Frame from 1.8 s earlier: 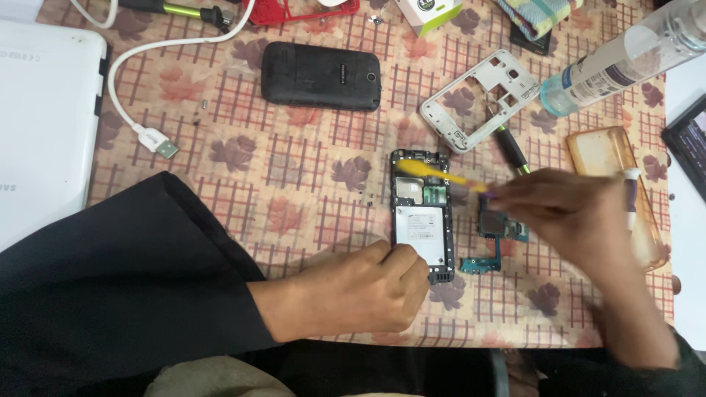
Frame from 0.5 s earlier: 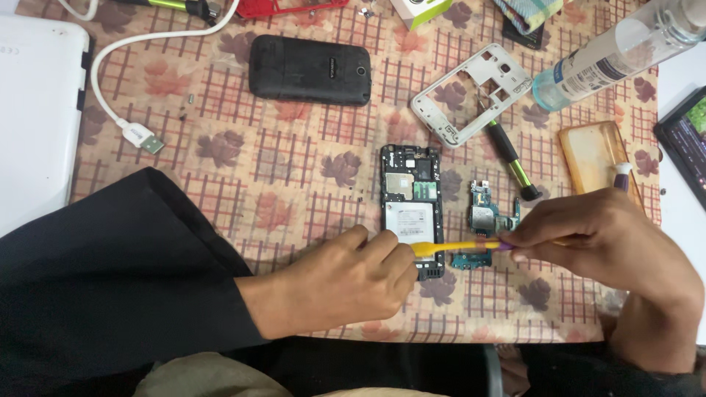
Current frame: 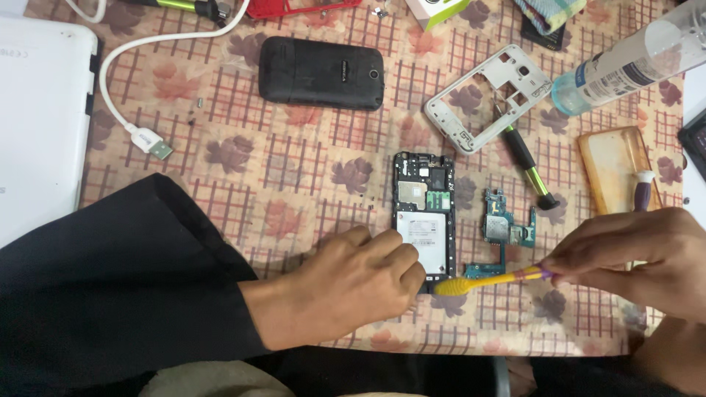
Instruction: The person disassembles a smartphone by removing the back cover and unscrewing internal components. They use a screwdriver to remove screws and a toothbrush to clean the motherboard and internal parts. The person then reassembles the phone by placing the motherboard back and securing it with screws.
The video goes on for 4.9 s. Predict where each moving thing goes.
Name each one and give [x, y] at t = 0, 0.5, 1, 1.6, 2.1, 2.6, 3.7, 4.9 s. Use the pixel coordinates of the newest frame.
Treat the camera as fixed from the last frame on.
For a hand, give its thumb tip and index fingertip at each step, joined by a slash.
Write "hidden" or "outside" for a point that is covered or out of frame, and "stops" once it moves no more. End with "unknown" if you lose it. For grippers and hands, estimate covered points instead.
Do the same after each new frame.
yellow and purple toothbrush: [536, 272] [578, 183] [567, 184] stops
opened smartphone body with white label: [425, 223] [426, 219] [426, 221] [426, 223] [427, 223] [424, 222] [428, 224] [435, 250]
L-shaped teal circuit board: [489, 268] [489, 268] [477, 261] [538, 253] [435, 290] [425, 286] [454, 251] [453, 312]
teal motherboard with silver shield: [503, 224] [503, 224] [503, 224] [503, 224] [503, 224] [503, 224] [503, 224] [465, 222]
left hand: [387, 275]/[390, 266] [410, 298]/[399, 273] [391, 271]/[398, 267] [391, 272]/[397, 266] [411, 277]/[402, 266] [412, 274]/[403, 260] [404, 296]/[389, 282] [435, 327]/[410, 295]
right hand: [548, 276]/[543, 273] [595, 192]/[597, 182] [488, 275]/[488, 251] [554, 254]/[547, 250] [458, 305]/[449, 297] [458, 304]/[439, 291] [466, 293]/[459, 286] [479, 246]/[480, 226]

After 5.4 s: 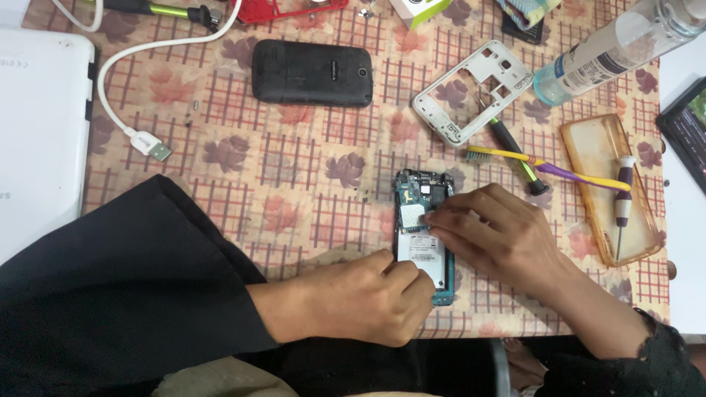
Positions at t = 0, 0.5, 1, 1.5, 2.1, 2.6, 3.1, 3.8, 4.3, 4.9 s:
white phone midframe: [472, 93] [472, 93] [472, 93] [472, 93] [472, 93] [472, 93] [453, 115] [432, 221] [423, 222] [424, 220]
left hand: [409, 294]/[380, 293] [409, 294]/[381, 297] [409, 290]/[378, 297] [418, 301]/[397, 295] [420, 304]/[400, 290] [419, 296]/[389, 290] [413, 294]/[389, 285] [433, 296]/[387, 282] [409, 276]/[382, 272] [389, 272]/[365, 267]
right hand: [436, 234]/[434, 219] [442, 233]/[442, 214] [448, 230]/[430, 211] [498, 204]/[474, 202] [508, 188]/[493, 196] [513, 156]/[515, 135] [443, 180]/[446, 136] [462, 300]/[447, 281] [459, 302]/[441, 285] [464, 297]/[444, 291]

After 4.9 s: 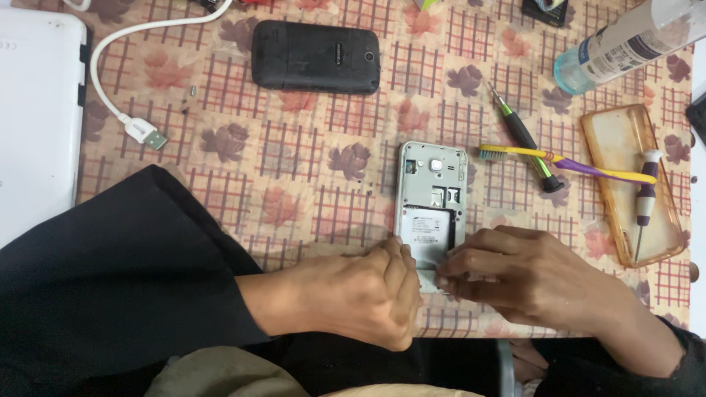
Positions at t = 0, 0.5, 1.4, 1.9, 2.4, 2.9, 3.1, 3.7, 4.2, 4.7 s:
yellow and purple toothbrush: [566, 163] [566, 163] [566, 163] [566, 163] [566, 163] [566, 163] [566, 163] [566, 163] [566, 163] [594, 131]
opened smartphone body with white label: [428, 222] [427, 220] [441, 264] [444, 245] [522, 216] [495, 210] [505, 238] [436, 207] stops
white phone midframe: [431, 216] [429, 216] [441, 260] [442, 242] [522, 213] [495, 197] [505, 234] [438, 204] stops
black and green screwdriver: [521, 133] [521, 133] [521, 133] [521, 133] [521, 133] [521, 133] [521, 133] [521, 133] [521, 133] [543, 140]
left hand: [393, 268]/[369, 263] [401, 266]/[376, 256] [424, 318]/[426, 298] [441, 301]/[440, 273] [421, 223]/[424, 204] [435, 242]/[437, 223] [438, 222]/[446, 200] [338, 170]/[347, 171] [327, 181]/[339, 179] [332, 180]/[343, 179]
right hand: [471, 295]/[450, 289] [437, 300]/[440, 268] [464, 311]/[463, 305] [482, 297]/[478, 286] [572, 226]/[568, 203] [531, 221]/[536, 203] [556, 233]/[562, 215] [479, 277]/[481, 254] [557, 155]/[562, 150] [559, 173]/[572, 148]

